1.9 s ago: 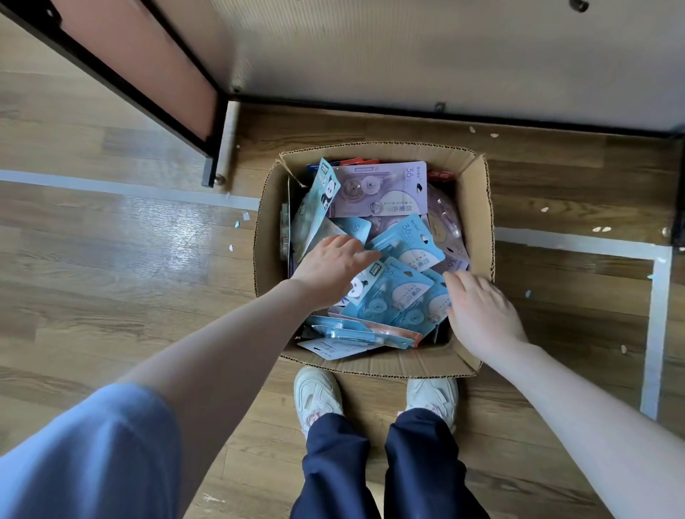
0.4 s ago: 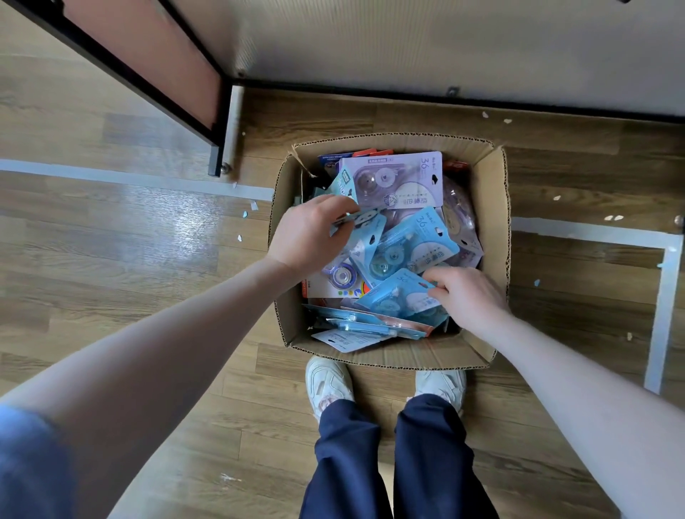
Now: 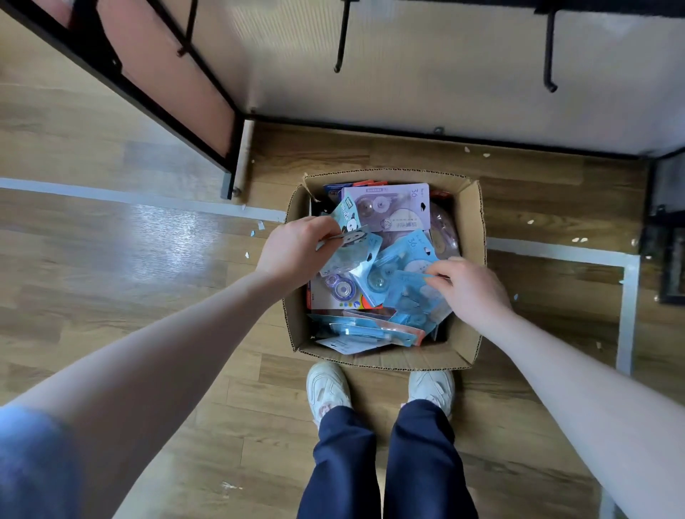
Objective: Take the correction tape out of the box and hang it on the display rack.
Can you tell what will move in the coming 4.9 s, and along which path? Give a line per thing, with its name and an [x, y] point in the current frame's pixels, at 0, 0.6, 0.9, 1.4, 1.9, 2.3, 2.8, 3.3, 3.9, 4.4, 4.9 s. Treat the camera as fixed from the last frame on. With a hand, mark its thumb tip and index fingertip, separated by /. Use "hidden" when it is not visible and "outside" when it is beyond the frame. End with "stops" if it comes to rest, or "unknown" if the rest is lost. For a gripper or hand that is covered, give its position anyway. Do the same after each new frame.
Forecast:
panda correction tape pack: [348, 253] [309, 175] outside hidden hidden hidden hidden hidden hidden hidden hidden
blue correction tape pack: [415, 295] [479, 205] outside hidden hidden hidden hidden hidden hidden hidden hidden
left hand: [338, 234]/[334, 232] [289, 129]/[284, 128] unknown
right hand: [429, 271]/[424, 270] [518, 133]/[505, 150] unknown

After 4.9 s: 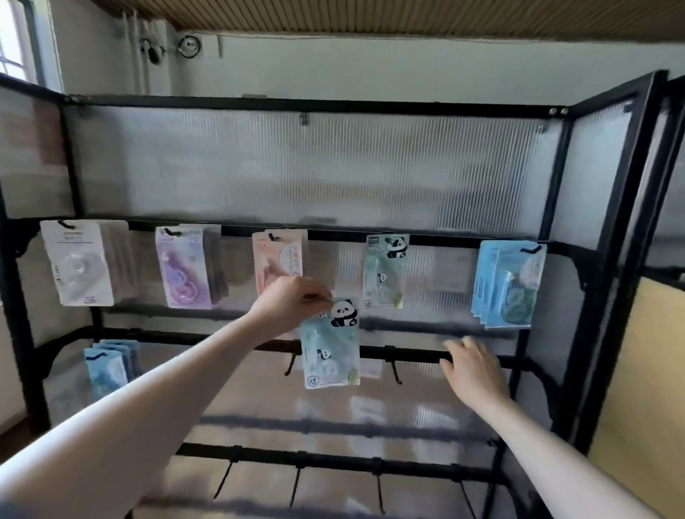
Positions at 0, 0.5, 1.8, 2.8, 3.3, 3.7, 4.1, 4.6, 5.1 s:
panda correction tape pack: [331, 345] [383, 282] [390, 273] [396, 278] [396, 278] [396, 278] [396, 278] hidden hidden
left hand: [330, 303]/[329, 301] [395, 240]/[393, 235] [384, 246]/[388, 224] [238, 403]/[231, 361] [135, 489]/[136, 448] outside outside outside outside
right hand: [441, 351]/[442, 340] [439, 334]/[438, 316] [446, 335]/[445, 323] [352, 395]/[351, 373] [248, 473]/[254, 450] outside/[225, 515] outside outside outside

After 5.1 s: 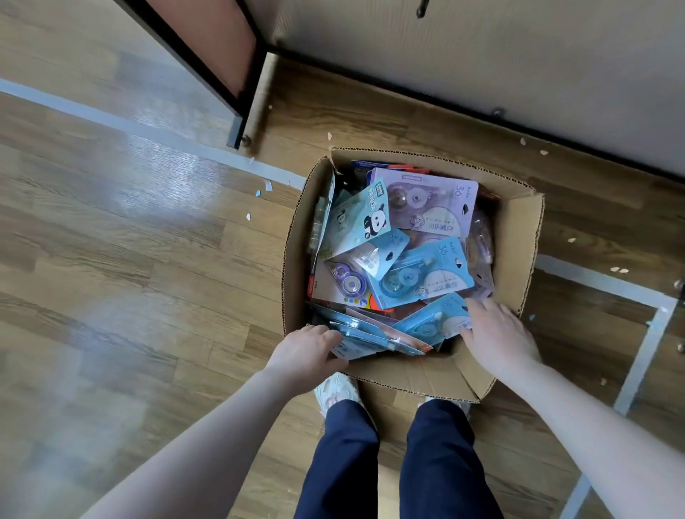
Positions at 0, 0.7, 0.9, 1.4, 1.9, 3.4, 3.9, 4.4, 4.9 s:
blue correction tape pack: [436, 320] [434, 325] [437, 330] [445, 324] [471, 305] hidden hidden hidden hidden
purple correction tape pack: [353, 346] [354, 337] [357, 333] [364, 333] [345, 320] hidden hidden hidden hidden
left hand: [348, 355]/[343, 329] [316, 334]/[326, 327] [312, 327]/[333, 318] [339, 320]/[335, 316] [330, 293]/[324, 302] unknown
right hand: [460, 321]/[465, 296] [463, 322]/[464, 300] [461, 319]/[461, 310] [466, 307]/[477, 311] [493, 280]/[501, 281] unknown

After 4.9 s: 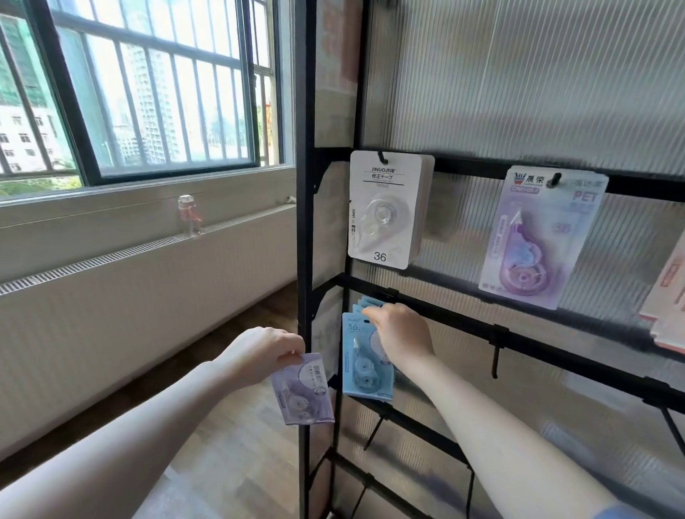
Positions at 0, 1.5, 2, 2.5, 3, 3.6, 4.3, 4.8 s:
blue correction tape pack: [367, 357] [370, 337] stops
purple correction tape pack: [302, 390] [423, 397] [500, 412] [486, 421] [485, 419] [478, 416] [487, 431] [486, 403]
left hand: [305, 352]/[298, 352] [431, 352]/[426, 347] [504, 374]/[488, 367] [509, 363]/[502, 364] [498, 365]/[507, 364] [490, 373]/[490, 374] [497, 360]/[504, 360] [486, 356]/[502, 357]
right hand: [382, 318]/[368, 316] [552, 365]/[549, 352] [662, 419]/[671, 418] [649, 416]/[659, 411] [638, 427]/[665, 387] [644, 440]/[672, 391] [653, 445]/[680, 394] [652, 447]/[675, 395]

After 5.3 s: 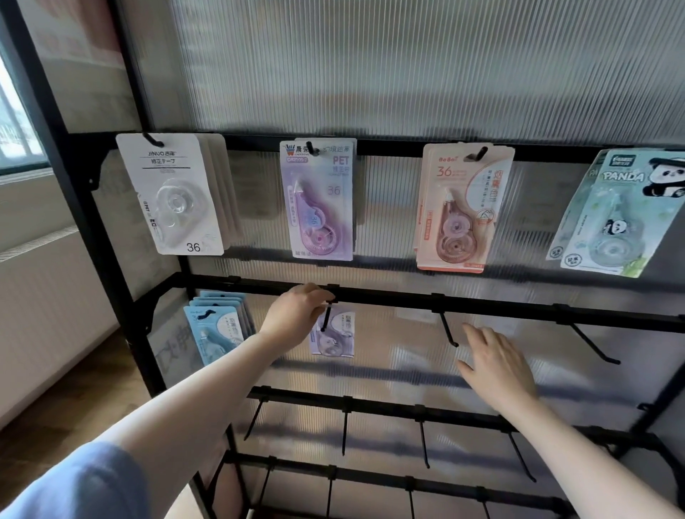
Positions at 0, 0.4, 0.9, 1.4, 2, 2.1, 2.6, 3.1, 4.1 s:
left hand: [322, 305]/[332, 293] [306, 353]/[299, 308] [315, 470]/[303, 420] outside outside outside outside outside outside
right hand: [455, 359]/[465, 323] [445, 370]/[452, 335] [439, 445]/[435, 410] outside outside outside outside outside outside

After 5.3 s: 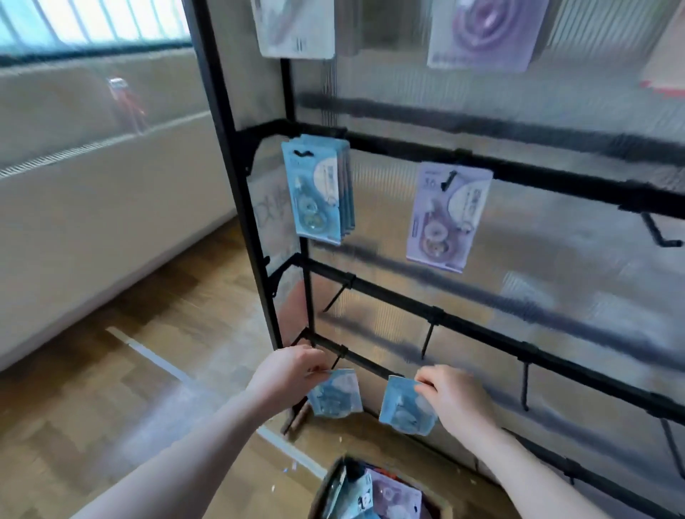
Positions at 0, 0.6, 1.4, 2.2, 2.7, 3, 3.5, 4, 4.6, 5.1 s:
blue correction tape pack: [409, 406] [422, 308] [418, 251] outside outside outside outside [673, 238] outside outside
blue correction tape pack: [336, 394] [302, 293] [297, 178] [477, 236] [593, 255] [584, 236] [584, 243] [627, 262] outside outside
left hand: [331, 367]/[329, 365] [306, 251]/[309, 247] [308, 145]/[309, 146] [464, 184]/[454, 180] [551, 188]/[543, 180] [546, 176]/[536, 172] [546, 188]/[537, 186] [592, 203]/[579, 205] outside [666, 205]/[661, 206]
right hand: [413, 376]/[414, 381] [428, 263]/[424, 270] [426, 211]/[421, 219] [684, 231]/[664, 246] outside outside/[683, 197] outside/[657, 196] [679, 191]/[642, 183] outside outside

